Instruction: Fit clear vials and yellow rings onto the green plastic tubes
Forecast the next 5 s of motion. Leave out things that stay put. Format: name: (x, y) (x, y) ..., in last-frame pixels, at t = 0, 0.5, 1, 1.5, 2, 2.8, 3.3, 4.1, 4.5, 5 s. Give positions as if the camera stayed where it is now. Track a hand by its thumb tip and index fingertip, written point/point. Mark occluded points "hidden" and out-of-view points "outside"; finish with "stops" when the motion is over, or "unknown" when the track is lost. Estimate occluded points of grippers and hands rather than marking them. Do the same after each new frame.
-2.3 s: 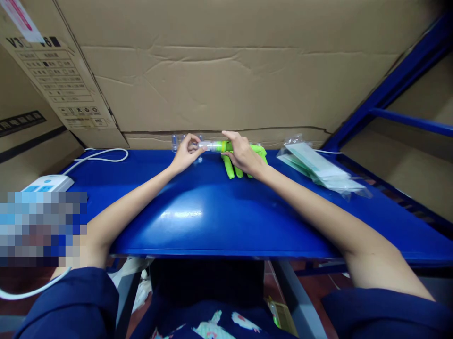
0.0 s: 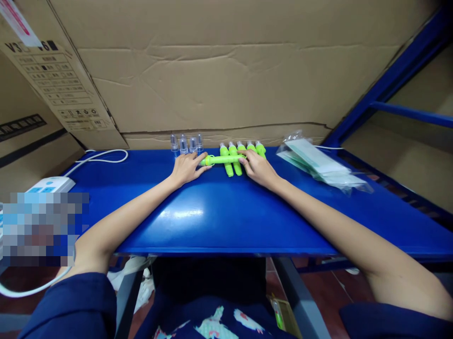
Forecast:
green plastic tube: (222, 159) (222, 161) (222, 161) (223, 161) (222, 163) (223, 166) stops
left hand: (211, 167)/(206, 155) (210, 169)/(205, 157) (210, 169)/(204, 156) (210, 168)/(205, 156) (211, 169)/(204, 159) (212, 173)/(204, 162) (207, 167)/(202, 165) (211, 173)/(203, 165) (207, 167)/(202, 165) (211, 174)/(203, 162)
right hand: (238, 160)/(235, 154) (237, 162)/(234, 160) (238, 163)/(236, 157) (238, 163)/(236, 157) (236, 166)/(234, 157) (233, 168)/(230, 161) (231, 170)/(229, 166) (230, 171)/(227, 168) (228, 173)/(225, 167) (227, 172)/(226, 163)

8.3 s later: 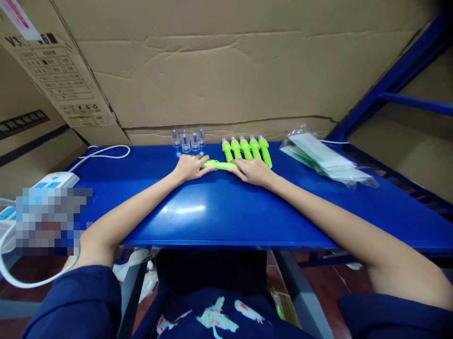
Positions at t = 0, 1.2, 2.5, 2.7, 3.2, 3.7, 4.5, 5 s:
green plastic tube: (224, 166) (224, 164) (282, 122) (286, 131) (284, 146) (280, 155) (278, 157) (277, 147)
clear vial: hidden (205, 158) (254, 117) (265, 124) (271, 140) (274, 139) stops
left hand: (214, 167)/(206, 161) (214, 166)/(209, 152) (210, 160)/(209, 144) (210, 159)/(209, 145) (210, 159)/(208, 145) (209, 159)/(208, 145) (191, 149)/(190, 138) (189, 152)/(191, 141)
right hand: (228, 169)/(229, 164) (229, 171)/(229, 164) (290, 131)/(297, 125) (294, 138)/(303, 137) (287, 153)/(288, 163) (273, 154)/(284, 158) (273, 146)/(274, 144) (265, 152)/(262, 146)

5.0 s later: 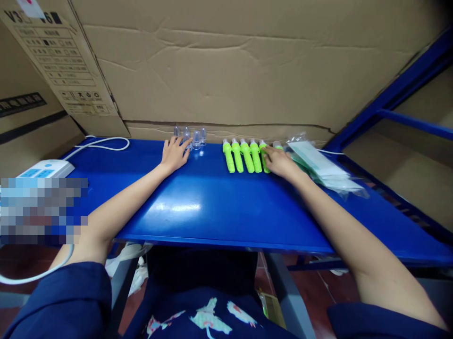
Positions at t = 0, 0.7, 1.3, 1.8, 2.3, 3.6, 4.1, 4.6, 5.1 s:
green plastic tube: (265, 157) (267, 163) (266, 166) (266, 165) (265, 166) (225, 152) (227, 156) (226, 159) (221, 163)
clear vial: hidden (188, 150) (191, 153) (192, 146) (192, 146) (206, 150) (209, 157) (209, 157) (205, 161)
left hand: (190, 149)/(192, 139) (183, 155)/(189, 142) (187, 153)/(190, 144) (193, 150)/(187, 142) (193, 150)/(189, 143) (201, 156)/(202, 143) (206, 162)/(211, 150) (207, 161)/(213, 150) (217, 172)/(210, 155)
right hand: (264, 156)/(262, 149) (264, 156)/(268, 150) (260, 159)/(263, 147) (259, 160)/(265, 150) (259, 160)/(262, 149) (235, 154)/(212, 149) (227, 160)/(225, 152) (223, 162)/(224, 153) (221, 164)/(224, 155)

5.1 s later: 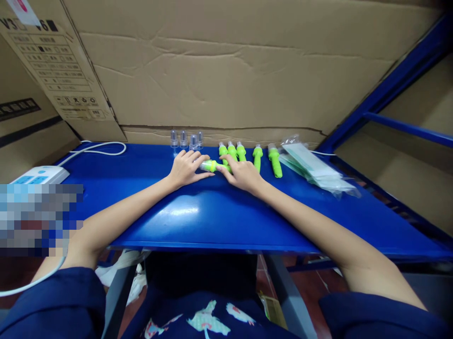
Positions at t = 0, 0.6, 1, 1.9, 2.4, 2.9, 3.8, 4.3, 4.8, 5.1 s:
green plastic tube: (218, 167) (212, 154) (215, 158) (215, 154) (214, 159) (216, 162) (215, 161) (216, 159) (215, 156) (219, 159)
clear vial: (202, 165) (189, 155) (192, 157) (190, 156) (190, 160) (191, 160) (192, 161) (192, 159) (191, 156) (195, 162)
left hand: (214, 175)/(207, 159) (200, 160)/(193, 152) (201, 160)/(194, 154) (201, 162)/(192, 154) (200, 163)/(191, 158) (200, 161)/(190, 160) (205, 167)/(193, 159) (204, 165)/(195, 154) (204, 162)/(192, 154) (210, 163)/(195, 163)
right hand: (219, 167)/(221, 158) (229, 160)/(228, 151) (230, 162)/(228, 156) (227, 161)/(230, 149) (229, 162)/(229, 158) (229, 158)/(234, 166) (229, 163)/(226, 157) (228, 158)/(227, 160) (227, 161)/(227, 149) (225, 163)/(220, 153)

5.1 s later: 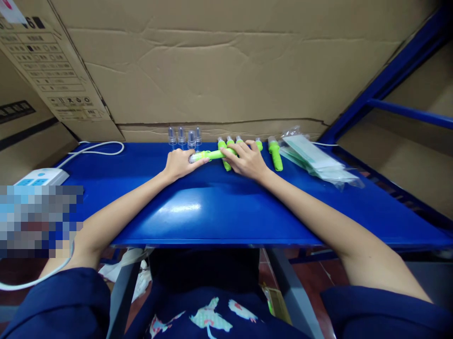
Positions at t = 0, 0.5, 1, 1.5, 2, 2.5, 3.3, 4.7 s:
green plastic tube: (217, 154) (217, 159) (219, 161) (217, 162) (215, 157) (214, 158) (241, 134) (263, 138)
clear vial: (194, 158) (195, 159) (197, 161) (197, 161) (195, 156) (195, 155) (226, 113) (236, 135)
left hand: (209, 159)/(194, 159) (210, 166)/(194, 158) (210, 170)/(194, 159) (209, 169)/(199, 155) (207, 164)/(197, 152) (204, 162)/(197, 149) (192, 151)/(185, 131) (188, 155)/(188, 141)
right hand: (223, 158)/(218, 148) (220, 164)/(219, 157) (219, 163)/(217, 162) (219, 162)/(219, 164) (219, 163)/(218, 153) (219, 164)/(220, 158) (239, 142)/(244, 131) (271, 142)/(263, 137)

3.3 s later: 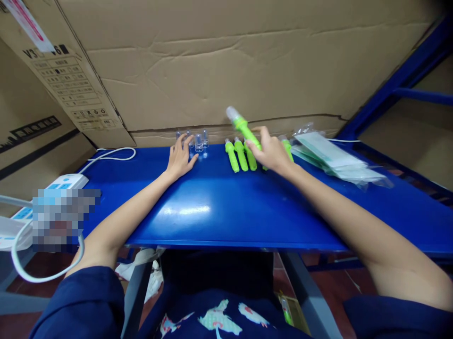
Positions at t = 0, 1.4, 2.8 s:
green plastic tube: (248, 135) (272, 137) (287, 137)
clear vial: (232, 114) (244, 135) (270, 136)
left hand: (200, 154)/(192, 135) (196, 157)/(195, 144) (197, 157)/(195, 145)
right hand: (246, 142)/(252, 132) (281, 141)/(273, 136) (291, 138)/(297, 142)

